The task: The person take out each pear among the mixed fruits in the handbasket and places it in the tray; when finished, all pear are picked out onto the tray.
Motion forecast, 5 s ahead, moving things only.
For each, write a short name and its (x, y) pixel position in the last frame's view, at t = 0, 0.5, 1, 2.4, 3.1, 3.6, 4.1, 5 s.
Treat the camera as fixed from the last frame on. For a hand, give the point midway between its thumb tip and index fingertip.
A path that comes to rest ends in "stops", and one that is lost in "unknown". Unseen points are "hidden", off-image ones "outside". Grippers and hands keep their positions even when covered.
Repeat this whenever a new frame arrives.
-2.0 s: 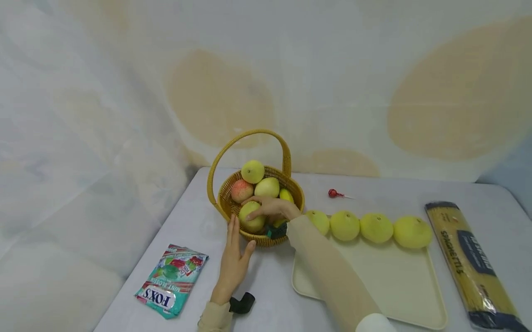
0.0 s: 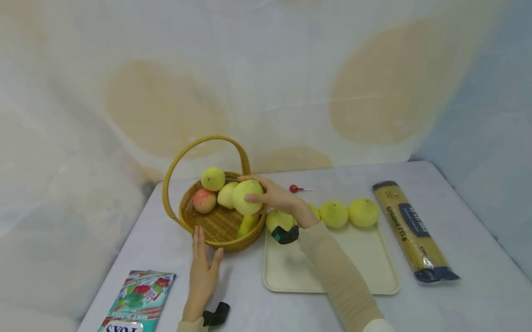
round yellow pear: (248, 197) (261, 212) (273, 230) (276, 250) stops
right hand: (242, 189) (255, 205) (266, 222) (274, 248) (279, 244) (281, 235) (276, 219) (254, 192)

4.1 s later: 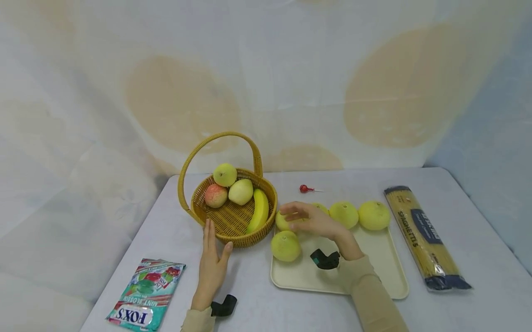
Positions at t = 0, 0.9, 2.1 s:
right hand: (285, 217) (265, 189) (251, 179)

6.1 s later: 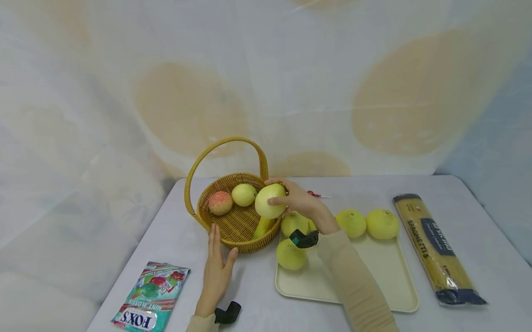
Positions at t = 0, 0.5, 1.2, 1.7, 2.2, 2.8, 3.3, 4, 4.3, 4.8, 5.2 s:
round yellow pear: (271, 201) (275, 201) (293, 204) (303, 206) (319, 214) (327, 221) (332, 231) (325, 249) (323, 253) stops
right hand: (267, 192) (272, 192) (290, 194) (301, 196) (317, 204) (324, 213) (330, 222) (323, 239) (319, 243) (321, 234) (328, 228)

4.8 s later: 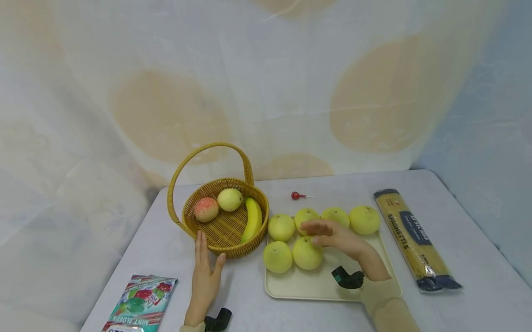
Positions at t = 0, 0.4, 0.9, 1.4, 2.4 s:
right hand: (307, 233) (314, 226) (312, 217) (293, 197) (249, 187)

